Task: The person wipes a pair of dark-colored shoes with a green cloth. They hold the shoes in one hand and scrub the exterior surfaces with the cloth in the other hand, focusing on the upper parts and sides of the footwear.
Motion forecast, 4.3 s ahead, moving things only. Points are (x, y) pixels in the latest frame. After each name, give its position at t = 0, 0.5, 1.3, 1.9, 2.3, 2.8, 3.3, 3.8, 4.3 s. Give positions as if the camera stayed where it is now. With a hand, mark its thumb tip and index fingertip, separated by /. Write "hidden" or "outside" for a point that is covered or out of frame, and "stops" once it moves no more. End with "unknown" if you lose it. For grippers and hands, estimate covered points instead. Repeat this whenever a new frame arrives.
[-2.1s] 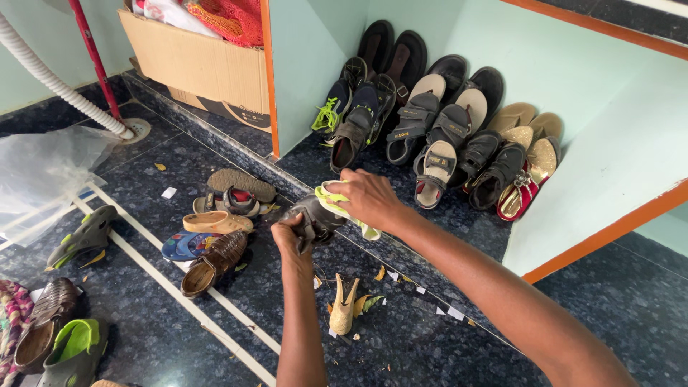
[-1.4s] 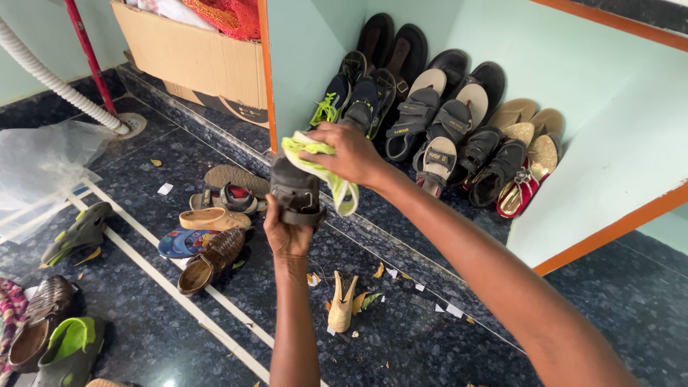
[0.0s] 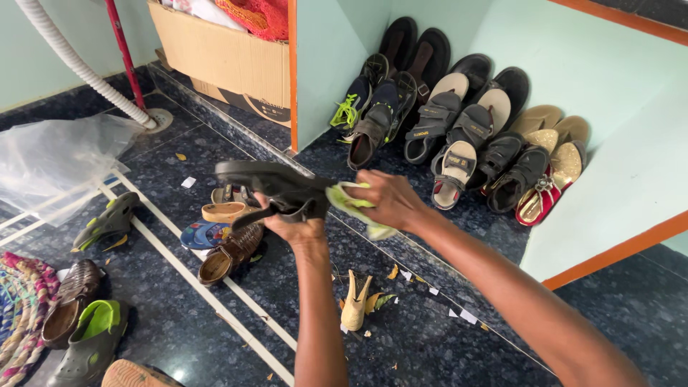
dark leather strap sandal: (274, 188) (317, 154) (347, 203) (365, 224) (352, 220) (355, 222) (343, 229) (333, 227) (319, 233)
lime green cloth: (353, 202) (351, 149) (377, 161) (386, 214) (381, 219) (376, 216) (380, 231) (355, 235) (329, 244)
left hand: (257, 198)/(271, 179) (280, 174)/(306, 153) (360, 185)/(371, 188) (374, 251)/(373, 236) (377, 229)/(379, 206) (370, 239)/(369, 225) (367, 245)/(362, 243) (327, 232)/(336, 238) (325, 250)/(330, 253)
right hand: (356, 205)/(344, 190) (345, 145)/(356, 124) (372, 153)/(382, 136) (389, 206)/(393, 190) (382, 210)/(380, 192) (380, 225)/(379, 205) (387, 248)/(373, 229) (371, 250)/(355, 239) (339, 247)/(331, 236)

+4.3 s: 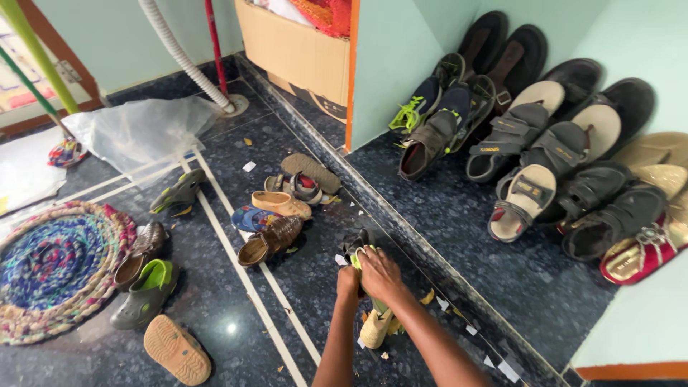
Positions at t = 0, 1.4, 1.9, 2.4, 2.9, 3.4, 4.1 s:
dark leather strap sandal: (356, 243) (347, 222) (367, 238) hidden hidden hidden hidden
lime green cloth: (358, 259) (362, 238) (382, 212) (401, 204) (385, 211) (380, 210) (376, 214)
left hand: (357, 261)/(363, 265) (357, 232)/(357, 234) (362, 222)/(368, 223) (369, 222)/(359, 217) (351, 227)/(358, 220) (352, 223)/(351, 216) (351, 224)/(340, 215)
right hand: (367, 265)/(362, 250) (359, 247)/(362, 225) (375, 219)/(381, 207) (383, 220)/(388, 211) (368, 229)/(378, 212) (366, 226)/(373, 210) (368, 228)/(378, 215)

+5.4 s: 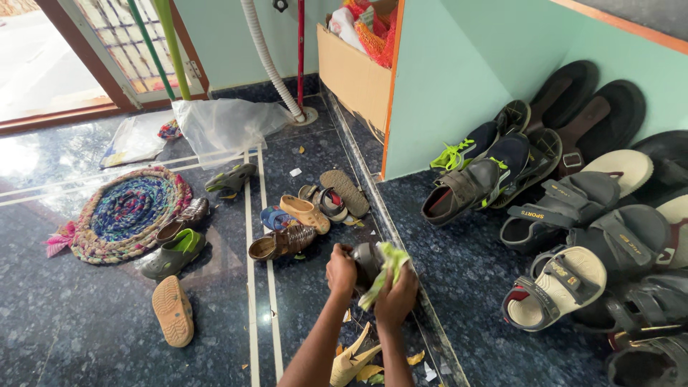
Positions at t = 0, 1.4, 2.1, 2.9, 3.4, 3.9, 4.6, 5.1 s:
dark leather strap sandal: (367, 264) (371, 280) (371, 270) (372, 272) (371, 280) (378, 286) (383, 296) (372, 287)
lime green cloth: (386, 269) (378, 272) (378, 280) (377, 285) (380, 290) (388, 299) (393, 305) (392, 311)
left hand: (343, 253)/(347, 249) (367, 260)/(363, 261) (368, 260)/(365, 269) (368, 260)/(365, 267) (367, 262)/(365, 262) (374, 265)/(371, 268) (380, 274)/(387, 265) (351, 257)/(333, 247)
right hand: (392, 269)/(398, 264) (368, 256)/(388, 248) (380, 258)/(392, 254) (378, 266)/(391, 258) (386, 266)/(397, 260) (391, 272)/(406, 262) (393, 274)/(405, 267) (390, 278)/(390, 282)

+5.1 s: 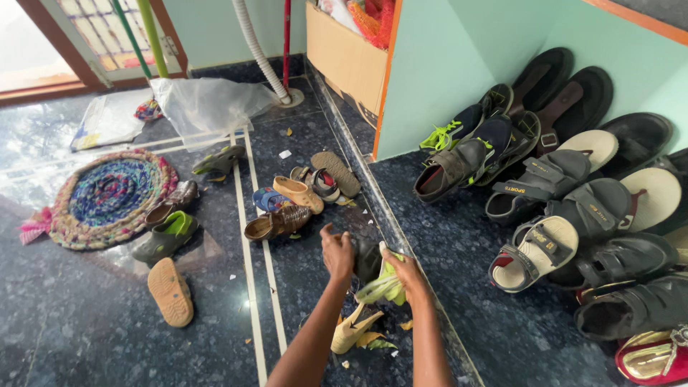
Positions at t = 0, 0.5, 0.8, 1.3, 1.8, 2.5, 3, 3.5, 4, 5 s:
dark leather strap sandal: (367, 260) (369, 251) (389, 262) (383, 265) (370, 263) hidden hidden hidden hidden hidden
lime green cloth: (385, 282) (389, 284) (400, 238) (393, 254) (381, 262) (375, 258) (375, 255) (370, 249) (379, 257) (382, 257)
left hand: (346, 232)/(328, 224) (380, 249)/(355, 228) (387, 255)/(383, 231) (377, 234)/(380, 238) (368, 224)/(369, 226) (377, 221)/(377, 228) (372, 218)/(374, 225) (363, 217)/(366, 216) (381, 220)/(381, 223) (383, 221)/(383, 225)
right hand: (383, 251)/(381, 256) (384, 261)/(392, 261) (403, 227)/(416, 217) (394, 236)/(398, 233) (385, 246)/(392, 240) (387, 242)/(395, 237) (387, 239)/(395, 234) (379, 231)/(388, 226) (390, 244)/(400, 240) (401, 238)/(404, 237)

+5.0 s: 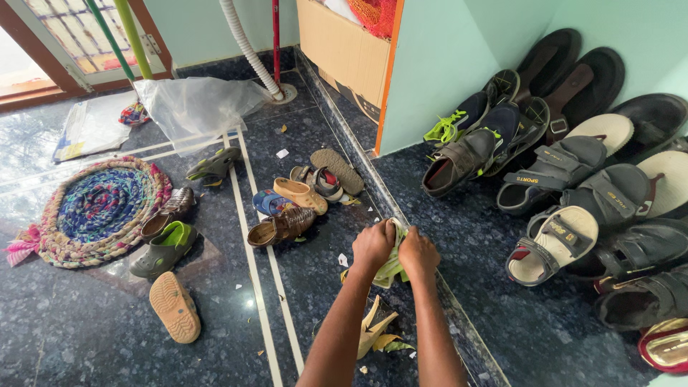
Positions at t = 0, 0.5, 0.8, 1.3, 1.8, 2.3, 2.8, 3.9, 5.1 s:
left hand: (391, 222)/(390, 225) (395, 222)/(395, 224) (395, 222)/(395, 223) (392, 222)/(392, 224) (385, 221)/(385, 223) (382, 221)/(382, 226) (381, 222)/(382, 223) (387, 227)/(388, 230) (395, 218)/(381, 213)
right hand: (409, 237)/(412, 236) (411, 239)/(415, 240) (411, 238)/(415, 238) (411, 238)/(413, 237) (406, 236)/(409, 233) (404, 236)/(407, 234) (405, 236)/(406, 232) (406, 237)/(405, 235) (397, 244)/(402, 231)

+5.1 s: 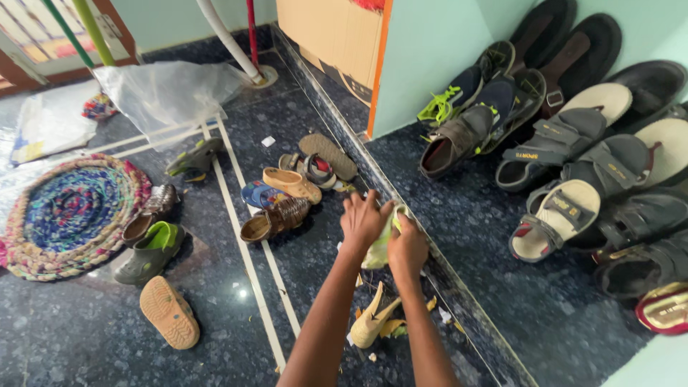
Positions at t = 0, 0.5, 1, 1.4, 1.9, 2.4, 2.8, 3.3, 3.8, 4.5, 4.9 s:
dark leather strap sandal: hidden (379, 246) (376, 246) (354, 239) (393, 187) (374, 191) (395, 189) (371, 178) (360, 156) (342, 169) (365, 172)
lime green cloth: (383, 241) (390, 253) (390, 243) (375, 236) (347, 173) (396, 180) (425, 178) (395, 178) (363, 170) (359, 184) (390, 166)
left hand: (393, 203)/(377, 199) (391, 214)/(365, 204) (381, 251)/(356, 204) (369, 252)/(337, 217) (350, 193)/(342, 186) (367, 188)/(361, 181) (384, 196)/(372, 184) (368, 180)/(354, 171) (331, 159)/(342, 148) (321, 165)/(321, 155) (337, 172)/(337, 165)
right hand: (394, 229)/(399, 215) (398, 248)/(399, 243) (396, 234)/(402, 221) (379, 231)/(384, 221) (358, 202)/(346, 181) (396, 181)/(383, 159) (428, 172)/(433, 153) (407, 173)/(407, 146) (360, 186)/(349, 165) (365, 158)/(353, 140) (388, 160)/(386, 141)

